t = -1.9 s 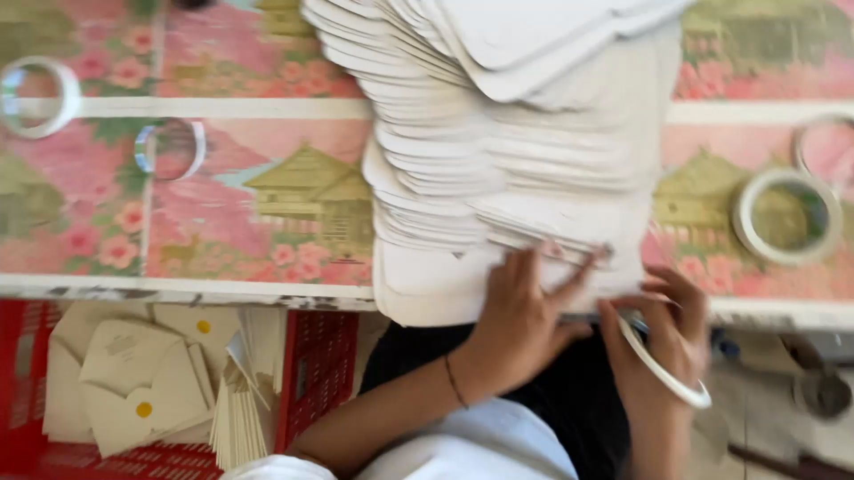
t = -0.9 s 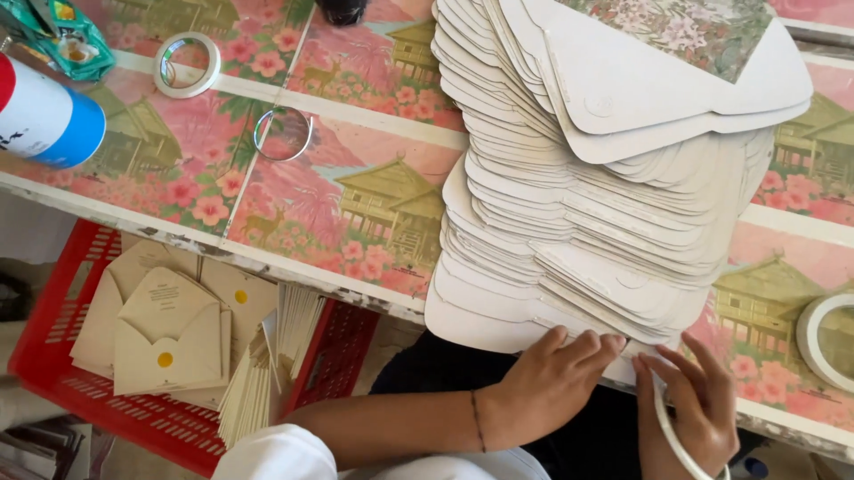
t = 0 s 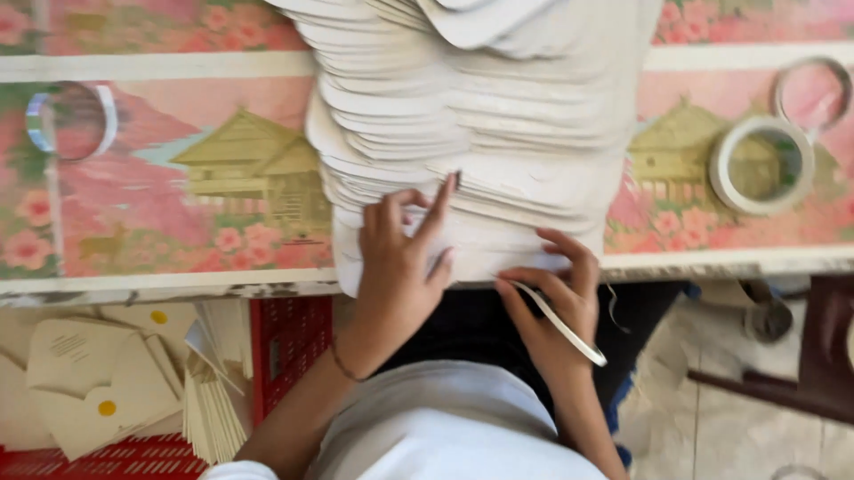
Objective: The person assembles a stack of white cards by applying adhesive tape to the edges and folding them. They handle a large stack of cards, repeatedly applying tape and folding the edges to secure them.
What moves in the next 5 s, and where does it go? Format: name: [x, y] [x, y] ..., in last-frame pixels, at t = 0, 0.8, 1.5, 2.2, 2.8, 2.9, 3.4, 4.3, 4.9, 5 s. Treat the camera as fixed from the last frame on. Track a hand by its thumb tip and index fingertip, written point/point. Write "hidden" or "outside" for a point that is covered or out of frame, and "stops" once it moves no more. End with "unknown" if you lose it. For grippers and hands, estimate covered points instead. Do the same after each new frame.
large stack of white envelope cards with floral print: [474, 120] [474, 140] [487, 129] [487, 129] [487, 129] [487, 129] outside [466, 18] [474, 132] [479, 131]
thin white tape roll: [560, 324] [590, 328] [660, 325] [629, 321] [714, 219] [706, 142] outside outside [766, 198] [776, 287]
left hand: [445, 258]/[453, 179] [458, 275]/[457, 187] [546, 291]/[571, 228] [517, 279]/[555, 257] [432, 115]/[461, 38] outside outside outside outside outside
right hand: [500, 281]/[509, 269] [524, 275]/[533, 263] [590, 261]/[605, 264] [572, 260]/[580, 260] [652, 164]/[697, 134] [640, 89]/[695, 44] outside outside [692, 148]/[734, 139] [697, 230]/[772, 205]

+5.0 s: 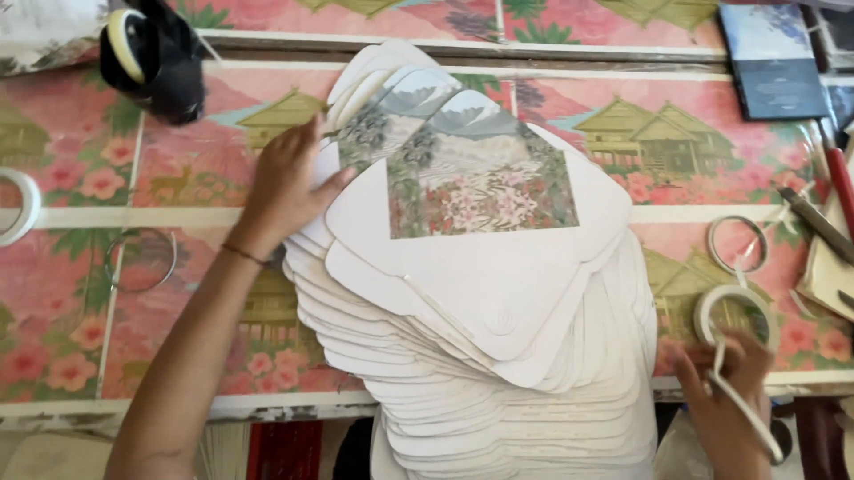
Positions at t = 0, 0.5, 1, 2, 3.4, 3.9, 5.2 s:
large stack of white envelope cards with floral print: [480, 273] [488, 268] [560, 300] [556, 313] [562, 305] [550, 322] [535, 333]
thin white tape roll: [745, 413] [689, 418] [723, 384] [716, 400] [715, 402] [715, 405] [697, 475]
small bunch of white and dark envelope cards: [221, 204] [221, 204] [221, 204] [371, 186] outside hidden hidden
left hand: [352, 170]/[321, 112] [389, 129]/[323, 79] [483, 256]/[495, 207] [366, 155]/[293, 80] [289, 72]/outside [422, 239]/[386, 182] [466, 347]/[412, 286]
right hand: [669, 358]/[726, 338] [639, 365]/[682, 347] [655, 335]/[718, 325] [644, 337]/[702, 327] [648, 335]/[705, 329] [644, 340]/[705, 330] [644, 428]/[678, 386]

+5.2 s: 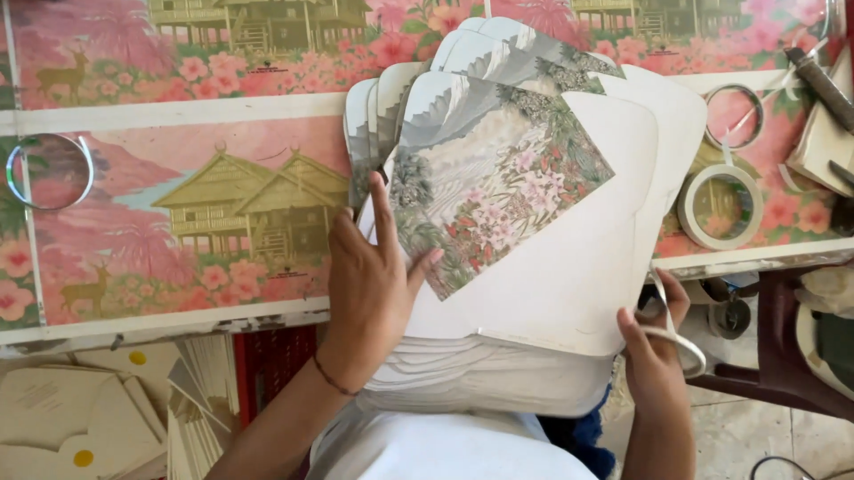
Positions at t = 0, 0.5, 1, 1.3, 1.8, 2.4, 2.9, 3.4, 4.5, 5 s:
large stack of white envelope cards with floral print: [514, 227] [502, 259] [565, 173] [499, 49] [600, 60] [611, 107] [639, 108] [647, 212] [540, 137] [543, 155]
thin white tape roll: [670, 349] [654, 343] [752, 400] [811, 293] [813, 227] outside [853, 266] outside outside [822, 249]
left hand: [441, 247]/[374, 179] [400, 259]/[340, 182] [339, 228]/[308, 148] [301, 145]/outside [395, 116]/outside [381, 189]/outside [413, 112]/outside [412, 237]/outside [325, 168]/[144, 27] [357, 173]/outside
right hand: [622, 312]/[657, 270] [583, 336]/[618, 277] [644, 383]/outside [706, 219]/outside [753, 173]/outside [774, 252]/outside [852, 253]/outside unknown

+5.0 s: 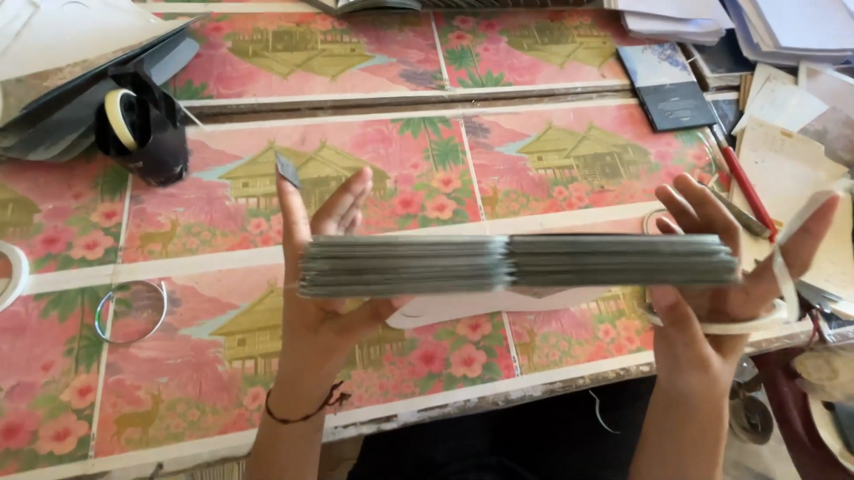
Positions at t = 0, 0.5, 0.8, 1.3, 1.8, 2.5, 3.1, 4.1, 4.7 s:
large stack of white envelope cards with floral print: [514, 269] [525, 240] [508, 247] [526, 237] [577, 263] [573, 251] [575, 245] [587, 298] [587, 313]
thin white tape roll: [714, 317] [702, 311] [744, 336] [704, 252] [730, 325] [736, 367] outside [732, 409] [746, 428]
left hand: [400, 288]/[276, 173] [421, 298]/[284, 177] [402, 266]/[264, 190] [406, 300]/[263, 224] [450, 347]/[352, 201] [458, 329]/[321, 157] [457, 291]/[338, 169] [443, 297]/[433, 107] [581, 241]/[575, 163]
right hand: [657, 281]/[830, 206] [634, 275]/[711, 201] [610, 243]/[837, 194] [493, 241]/[553, 177] [751, 306]/[810, 225] [694, 351]/[834, 273] [845, 310]/outside [574, 326]/[597, 291] [592, 390]/[613, 366]

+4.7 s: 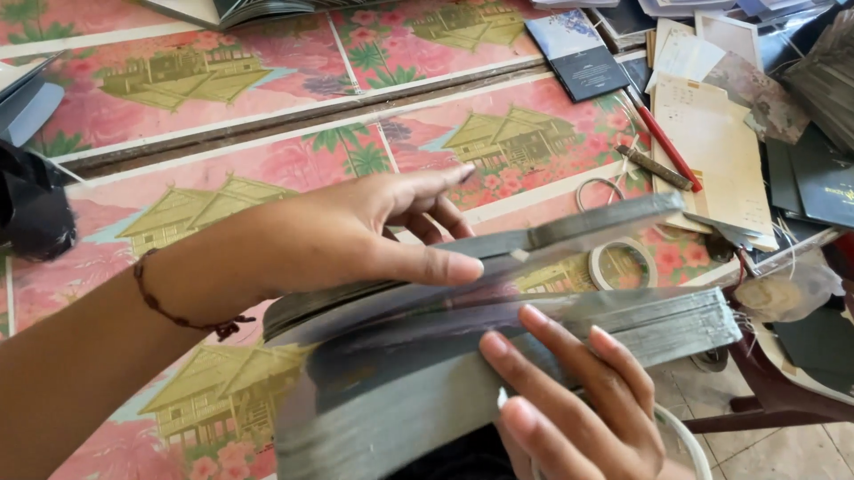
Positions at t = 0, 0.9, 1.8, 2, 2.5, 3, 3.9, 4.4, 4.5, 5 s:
large stack of white envelope cards with floral print: [494, 340] [486, 340] [492, 337] [491, 333] [491, 331] [477, 324] [408, 191] [354, 317] [357, 292] [385, 269]
thin white tape roll: [654, 447] [618, 431] [667, 430] [666, 436] [640, 437] [601, 416] [704, 272] [642, 313] [620, 309] [593, 325]
left hand: [471, 267]/[472, 166] [465, 269]/[481, 175] [471, 275]/[480, 178] [464, 253]/[501, 146] [514, 230]/[572, 127] [629, 239]/[569, 58] [329, 327]/[252, 265] [286, 359]/[142, 297] [313, 366]/[231, 313] [331, 330]/[223, 286]
right hand: [510, 422]/[518, 404] [478, 437]/[471, 337] [500, 451]/[483, 351] [500, 461]/[469, 362] [488, 451]/[449, 349] [468, 375]/[464, 323] [571, 276]/[728, 175] [555, 291]/[681, 219] [554, 295]/[663, 210] [528, 317]/[632, 225]

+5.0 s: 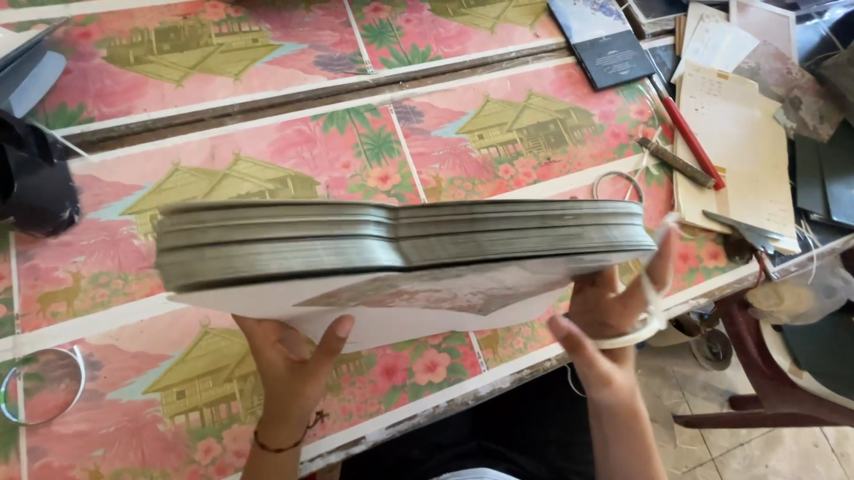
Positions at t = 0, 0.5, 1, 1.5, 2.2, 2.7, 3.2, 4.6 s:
large stack of white envelope cards with floral print: [400, 260] [392, 250] [436, 296] [436, 291] [436, 291] [436, 291] [429, 297] [437, 290]
thin white tape roll: [621, 331] [593, 338] [703, 386] [581, 397] [692, 445] [595, 395] [528, 391] [582, 395]
left hand: [343, 320]/[235, 271] [324, 315]/[220, 285] [382, 289]/[271, 280] [508, 380]/[452, 286] [538, 421]/[492, 306] [465, 408]/[413, 333] [418, 402]/[334, 388] [418, 390]/[354, 330]
right hand: [550, 317]/[671, 228] [523, 321]/[598, 266] [629, 369]/[664, 295] outside/[521, 371] [707, 441]/[695, 442] [504, 391]/[504, 389] [467, 451]/[464, 403] [497, 376]/[501, 358]

